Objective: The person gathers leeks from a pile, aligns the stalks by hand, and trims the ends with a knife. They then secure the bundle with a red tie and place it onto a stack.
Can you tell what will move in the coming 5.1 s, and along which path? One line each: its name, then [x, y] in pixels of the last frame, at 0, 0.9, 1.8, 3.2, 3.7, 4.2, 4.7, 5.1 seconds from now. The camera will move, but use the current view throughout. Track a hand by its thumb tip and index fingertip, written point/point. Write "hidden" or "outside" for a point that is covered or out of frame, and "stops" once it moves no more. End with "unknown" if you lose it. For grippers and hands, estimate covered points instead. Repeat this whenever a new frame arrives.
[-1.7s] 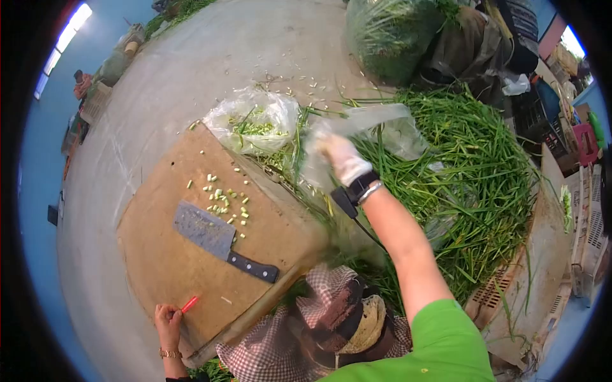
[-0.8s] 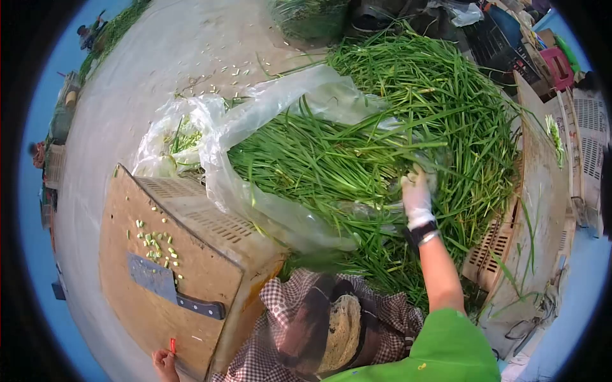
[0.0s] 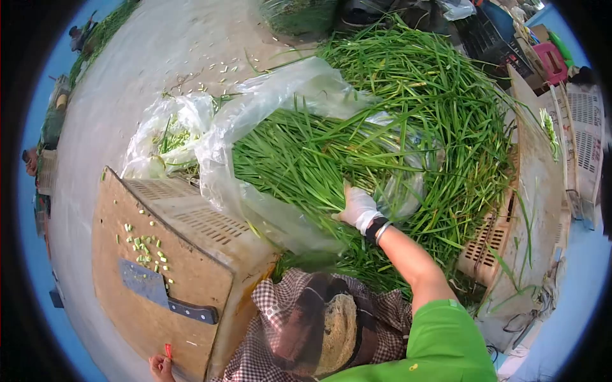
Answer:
large clear plastic bag: [253, 107] [253, 107] [253, 107] [271, 113] stops
bunch of green leeks: [292, 162] [292, 162] [292, 162] [306, 178] [307, 175] [309, 181] [305, 183] [302, 177]
left hand: [168, 357]/[169, 358] [167, 359]/[169, 359] [166, 359]/[167, 359] [334, 213]/[303, 215] [321, 211]/[318, 208] [309, 214]/[317, 209] [299, 211]/[310, 208] [296, 207]/[315, 199]
right hand: [336, 217]/[349, 182] [364, 157]/[373, 151] [362, 166]/[368, 146] [392, 170]/[395, 158] [330, 205]/[341, 191] [343, 201]/[358, 185] [344, 203]/[344, 200] [325, 213]/[325, 204]

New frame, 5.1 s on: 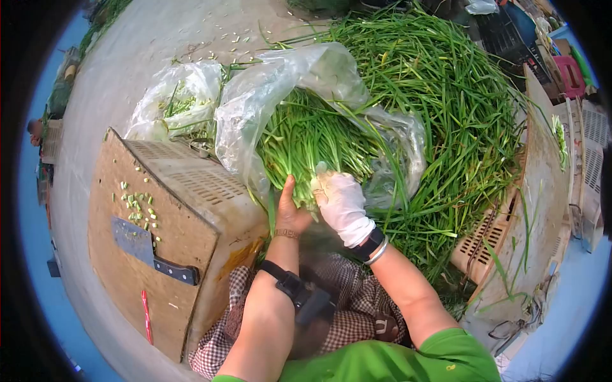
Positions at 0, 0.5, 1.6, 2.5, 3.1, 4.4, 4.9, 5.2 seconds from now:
bunch of green leeks: [302, 148] [300, 148] [246, 113] [337, 165] [599, 190] [528, 267] [520, 241] [502, 241]
left hand: [291, 175]/[312, 170] [300, 173]/[316, 170] [270, 198]/[308, 184] [355, 339]/[353, 318] outside/[521, 369] [512, 309]/[498, 303] [539, 254]/[511, 246] [550, 240]/[527, 230]
right hand: [320, 184]/[321, 175] [323, 172]/[328, 173] [329, 183]/[340, 162] [393, 341]/[351, 303] unknown

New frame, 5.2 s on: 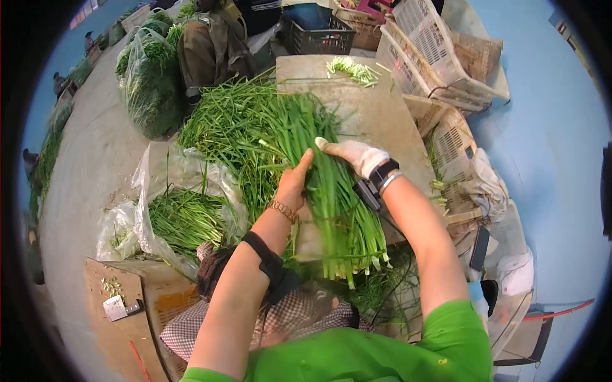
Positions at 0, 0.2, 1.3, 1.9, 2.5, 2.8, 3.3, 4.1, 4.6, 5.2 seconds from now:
bunch of green leeks: [330, 186] [322, 192] [386, 120] [280, 56] [179, 121] [188, 118] [274, 192] [261, 187] [256, 184] [168, 185]
left hand: [310, 151]/[310, 164] [308, 155]/[316, 161] [417, 62]/[405, 45] unknown
right hand: [322, 142]/[326, 159] [310, 148]/[310, 161] [392, 117]/[376, 55] [470, 201]/[499, 134] [375, 183]/[368, 177] [325, 198]/[317, 163] [500, 191]/[486, 194] [428, 185]/[418, 186] [341, 187]/[344, 178] [407, 140]/[397, 144]

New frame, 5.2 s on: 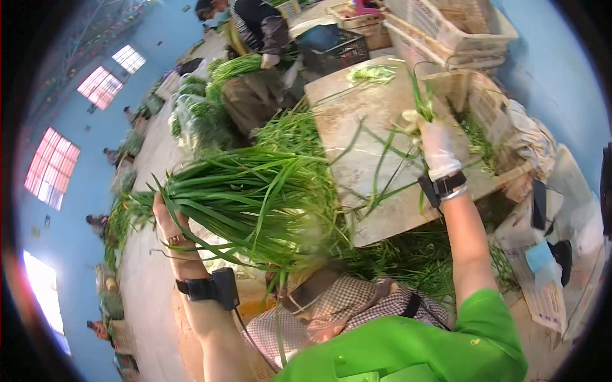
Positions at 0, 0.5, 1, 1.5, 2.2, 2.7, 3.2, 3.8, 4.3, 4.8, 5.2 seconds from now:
bunch of green leeks: [239, 201] [172, 206] [171, 233] [166, 244] [200, 264] [257, 320] [262, 334] [262, 341] [256, 341] [255, 347] [251, 347]
left hand: [159, 190]/[170, 183] [92, 199]/[97, 194] [94, 233]/[98, 222] [96, 250]/[99, 242] [138, 298]/[139, 284] [213, 361]/[212, 356] [220, 380]/[219, 377] [216, 378]/[219, 381] [213, 380]/outside outside outside
right hand: [412, 116]/[408, 123] [247, 182]/[250, 166] [244, 254]/[241, 251] [248, 273]/[241, 275] [256, 232]/[246, 224] [317, 205]/[316, 203] [294, 296]/[283, 291] [269, 300]/[257, 289] [276, 259]/[275, 258] [271, 260]/[274, 263] [260, 287]/[255, 257]

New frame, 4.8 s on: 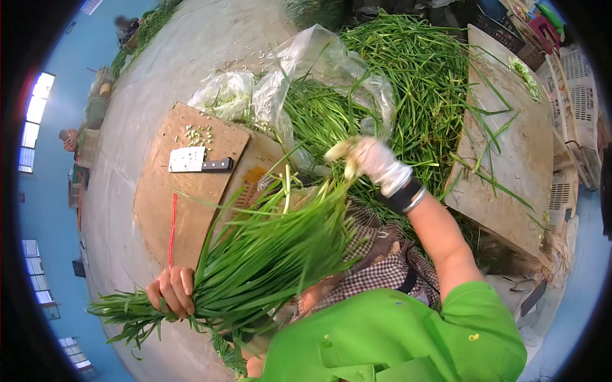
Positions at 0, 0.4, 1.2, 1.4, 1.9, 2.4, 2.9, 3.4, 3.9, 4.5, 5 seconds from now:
bunch of green leeks: [258, 263] [262, 268] [256, 271] [258, 264] [254, 269] [252, 262] [255, 257] [252, 253] [251, 249] stops
left hand: [173, 311]/[165, 309] [173, 318]/[170, 320] [166, 315]/[164, 317] [164, 308]/[161, 310] [160, 307]/[159, 306] [167, 315]/[159, 307] [152, 282]/[160, 292] [154, 274]/[160, 278] [157, 272]/[159, 272] [162, 269]/[164, 268] [160, 273]/[161, 273]
right hand: [347, 147]/[341, 152] [322, 177]/[330, 129] [314, 217]/[302, 205] [326, 192]/[320, 186] [314, 218]/[316, 206] [364, 144]/[377, 140] [347, 175]/[346, 180] [395, 127]/[384, 124] [328, 187]/[323, 178] [379, 145]/[394, 131] [330, 195]/[326, 195]

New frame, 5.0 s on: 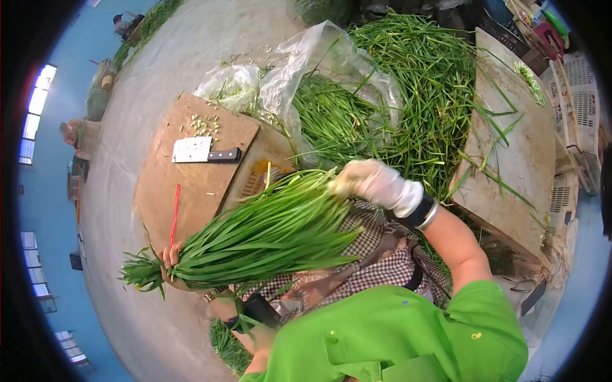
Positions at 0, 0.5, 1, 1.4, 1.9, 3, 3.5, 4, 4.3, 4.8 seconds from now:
bunch of green leeks: [258, 239] [258, 242] [258, 242] [257, 245] [262, 212] [274, 215] [276, 219] [277, 216] [276, 216] [281, 215]
left hand: [163, 265]/[164, 265] [163, 271]/[164, 273] [162, 267]/[165, 271] [156, 262]/[162, 268] [152, 208]/[165, 193] [208, 259]/[198, 244] [219, 260]/[203, 249] [209, 262]/[204, 253] [203, 260]/[205, 249] [225, 263]/[213, 250]
right hand: [346, 186]/[341, 186] [319, 181]/[315, 171] [372, 103]/[362, 106] [319, 185]/[323, 175] [547, 213]/[544, 201] [353, 165]/[345, 167] [411, 140]/[422, 133] [344, 134]/[346, 131] [338, 167]/[340, 159] [342, 162]/[339, 155]

